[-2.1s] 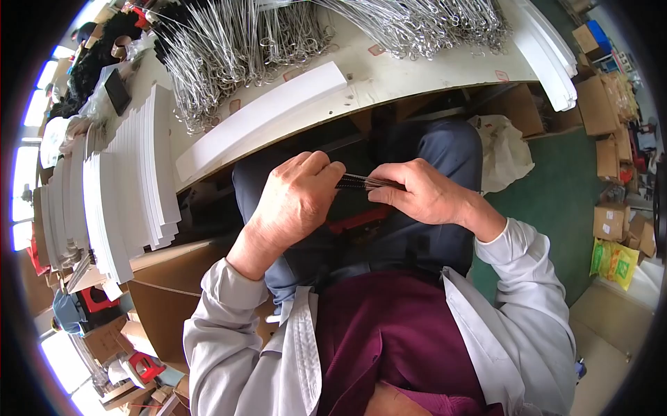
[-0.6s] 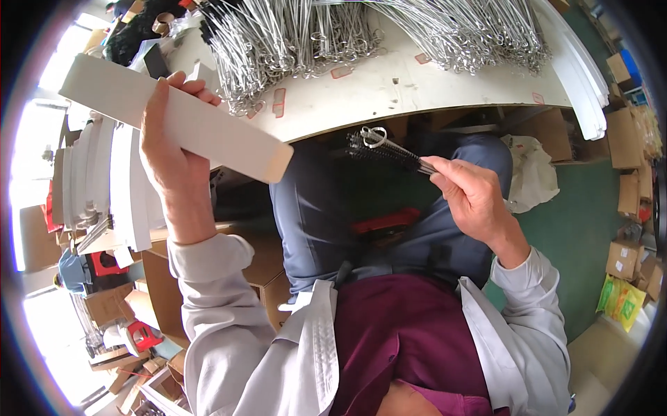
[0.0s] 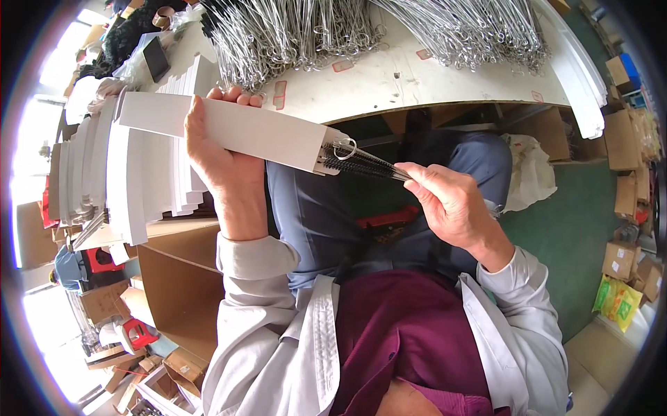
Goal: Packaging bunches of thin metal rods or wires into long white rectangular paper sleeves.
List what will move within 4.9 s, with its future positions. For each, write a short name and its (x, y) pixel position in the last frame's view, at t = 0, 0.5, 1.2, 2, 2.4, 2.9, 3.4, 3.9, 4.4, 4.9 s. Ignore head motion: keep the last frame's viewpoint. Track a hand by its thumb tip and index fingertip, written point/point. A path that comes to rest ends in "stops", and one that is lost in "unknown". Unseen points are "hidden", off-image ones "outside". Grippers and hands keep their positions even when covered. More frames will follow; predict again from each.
long white paper sleeve: (236, 129) (241, 130) (271, 141) (280, 152) (310, 155) (321, 173) (326, 207) (338, 219) stops
bunch of thin wire brushes: (398, 173) (400, 171) (389, 167) (391, 161) (405, 167) (401, 168) (398, 170) (396, 183) (394, 182) (389, 184)
left hand: (196, 100)/(219, 93) (204, 100)/(226, 97) (242, 116)/(272, 112) (237, 133)/(271, 127) (270, 135)/(304, 129) (366, 238)/(362, 210) (348, 212)/(349, 173) (362, 221)/(356, 182) (366, 220)/(358, 184) (370, 222)/(355, 187)
right hand: (411, 184)/(402, 163) (415, 182)/(405, 158) (384, 179)/(392, 161) (427, 175)/(417, 154) (372, 195)/(393, 128) (386, 198)/(397, 163) (401, 178)/(402, 154) (400, 169)/(399, 165) (396, 179)/(396, 168) (398, 185)/(403, 176)

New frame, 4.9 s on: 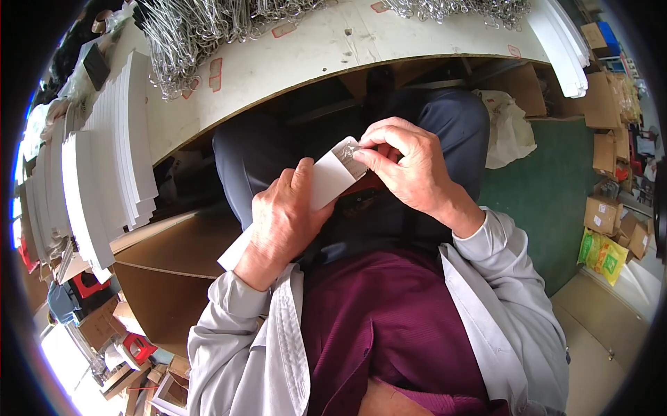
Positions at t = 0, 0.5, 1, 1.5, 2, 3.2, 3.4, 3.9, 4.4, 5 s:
long white paper sleeve: (297, 203) (298, 203) (300, 206) (302, 209) (308, 202) (320, 201) (320, 203) (320, 200) stops
left hand: (334, 199)/(312, 163) (336, 198)/(312, 161) (337, 201)/(316, 167) (337, 207)/(322, 169) (340, 201)/(317, 164) (345, 196)/(335, 156) (346, 199)/(339, 163) (345, 196)/(319, 154) (352, 198)/(323, 153) (347, 200)/(326, 168)
right hand: (359, 156)/(364, 145) (357, 164)/(364, 156) (354, 166)/(357, 158) (350, 163)/(356, 153) (353, 174)/(354, 159) (355, 170)/(351, 156) (352, 176)/(348, 165) (341, 175)/(339, 176) (334, 175)/(343, 175) (340, 166)/(349, 177)

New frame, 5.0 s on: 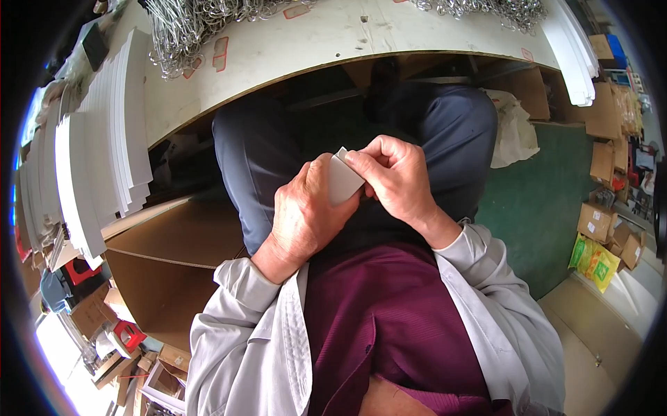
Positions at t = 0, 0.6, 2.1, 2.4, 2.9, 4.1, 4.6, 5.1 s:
long white paper sleeve: (329, 189) (320, 186) (85, 172) (80, 165) hidden hidden hidden hidden
long white paper sleeve: hidden hidden hidden hidden (589, 54) (573, 47) hidden (279, 80)
left hand: (352, 191)/(332, 157) (346, 182)/(320, 146) (87, 167)/(82, 167) (86, 163)/(76, 159) (195, 110)/(185, 85) (281, 91)/(267, 68) (290, 80)/(279, 57) (378, 122)/(380, 53)
right hand: (347, 156)/(355, 168) (336, 180)/(335, 145) (333, 148)/(329, 147) (331, 162)/(328, 160) (450, 83)/(447, 81) (578, 96)/(592, 87) (579, 73)/(583, 72) (423, 123)/(426, 74)

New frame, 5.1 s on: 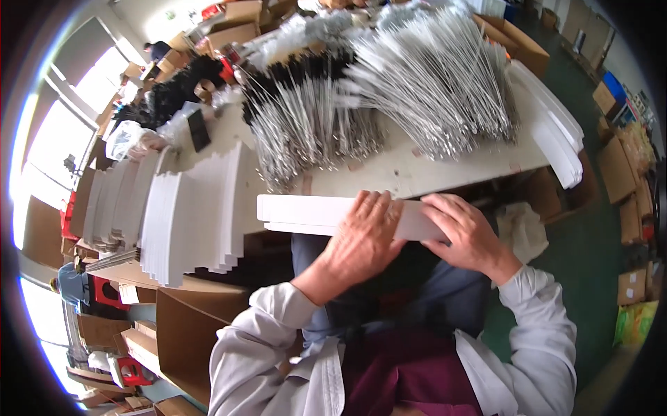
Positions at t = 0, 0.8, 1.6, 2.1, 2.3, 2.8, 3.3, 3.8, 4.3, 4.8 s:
long white paper sleeve: (352, 216) (347, 236) (345, 245) (350, 244) (352, 244) (354, 237) (346, 208) (350, 185) (353, 192) (356, 192)
left hand: (401, 242)/(400, 200) (373, 244)/(377, 207) (372, 255)/(377, 223) (375, 251)/(377, 221) (381, 254)/(383, 224) (368, 261)/(368, 225) (345, 230)/(339, 196) (353, 201)/(342, 178) (365, 218)/(352, 184) (312, 225)/(301, 194)
right hand: (430, 240)/(427, 208) (409, 242)/(413, 217) (403, 234)/(398, 238) (399, 254)/(400, 218) (397, 252)/(391, 222) (395, 250)/(390, 222) (396, 216)/(388, 188) (392, 191)/(384, 169) (368, 218)/(361, 181) (410, 202)/(411, 167)

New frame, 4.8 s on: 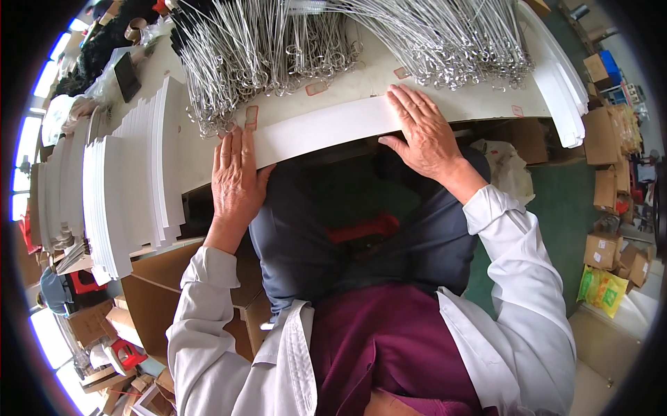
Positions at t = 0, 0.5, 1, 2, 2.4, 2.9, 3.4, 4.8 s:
long white paper sleeve: (318, 127) (302, 203) (319, 220) (329, 238) (333, 239) (334, 236) stops
left hand: (264, 165)/(246, 129) (327, 209)/(318, 167) (341, 228)/(320, 191) (358, 231)/(346, 204) (359, 231)/(344, 204) (357, 233)/(333, 195) (358, 234)/(336, 203) (358, 237)/(338, 215)
right hand: (389, 133)/(392, 90) (365, 173)/(346, 156) (366, 195)/(368, 173) (352, 218)/(353, 204) (353, 220)/(355, 203) (350, 216)/(347, 211) (351, 213)/(352, 214) (353, 209)/(359, 217)

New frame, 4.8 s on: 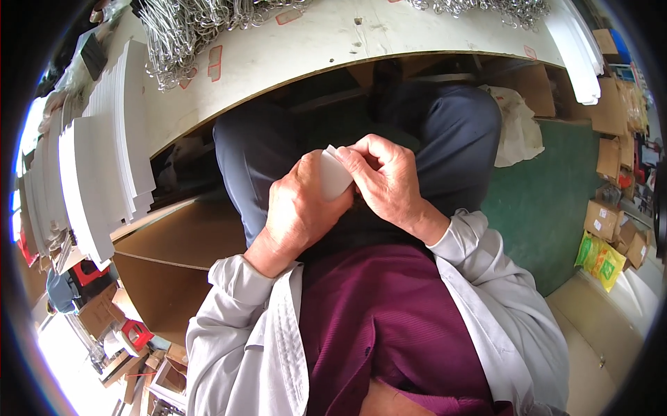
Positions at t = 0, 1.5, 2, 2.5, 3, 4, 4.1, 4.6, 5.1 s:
long white paper sleeve: (325, 185) (321, 178) (305, 151) (244, 69) (226, 75) stops
left hand: (349, 184)/(325, 158) (334, 179)/(320, 149) (295, 187)/(277, 139) (229, 110)/(215, 68) (222, 94)/(208, 68) (231, 0)/(223, 8) outside/(215, 0) outside (178, 14)/(183, 13)
right hand: (340, 151)/(348, 160) (324, 174)/(320, 140) (390, 100)/(389, 68) (355, 41)/(359, 11) (319, 52)/(325, 21) (320, 51)/(326, 20) (319, 51)/(326, 20) (320, 51)/(327, 22) (319, 40)/(328, 11)

